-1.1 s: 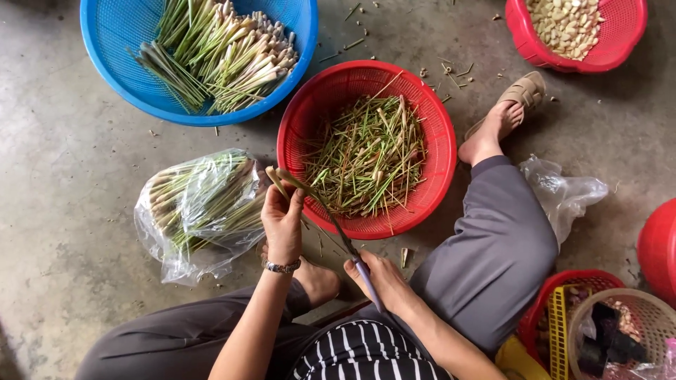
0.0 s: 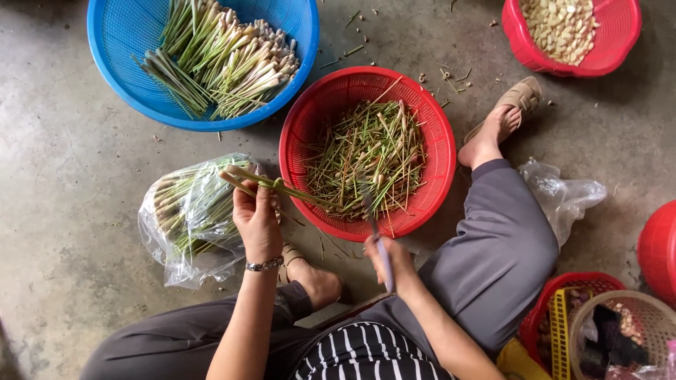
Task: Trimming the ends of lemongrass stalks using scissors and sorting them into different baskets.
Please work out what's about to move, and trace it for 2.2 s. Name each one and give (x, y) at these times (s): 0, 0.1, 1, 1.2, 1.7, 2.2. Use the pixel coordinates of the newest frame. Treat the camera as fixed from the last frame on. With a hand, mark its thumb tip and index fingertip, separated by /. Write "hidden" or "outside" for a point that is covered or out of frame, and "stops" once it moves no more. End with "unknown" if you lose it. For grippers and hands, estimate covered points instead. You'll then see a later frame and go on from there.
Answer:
scissors with purple handles: (375, 232) (355, 243) (409, 216) (379, 204) (329, 208) (368, 213)
small bunch of lemongrass stalks: (272, 187) (276, 186) (221, 176) (271, 187) (294, 191) (322, 200)
left hand: (266, 185)/(259, 183) (271, 184)/(265, 181) (232, 184)/(223, 164) (264, 185)/(268, 173) (297, 191)/(298, 185) (306, 203)/(311, 190)
right hand: (367, 240)/(368, 255) (347, 258)/(360, 257) (391, 220)/(404, 214) (379, 220)/(371, 215) (331, 233)/(335, 228) (346, 240)/(343, 228)

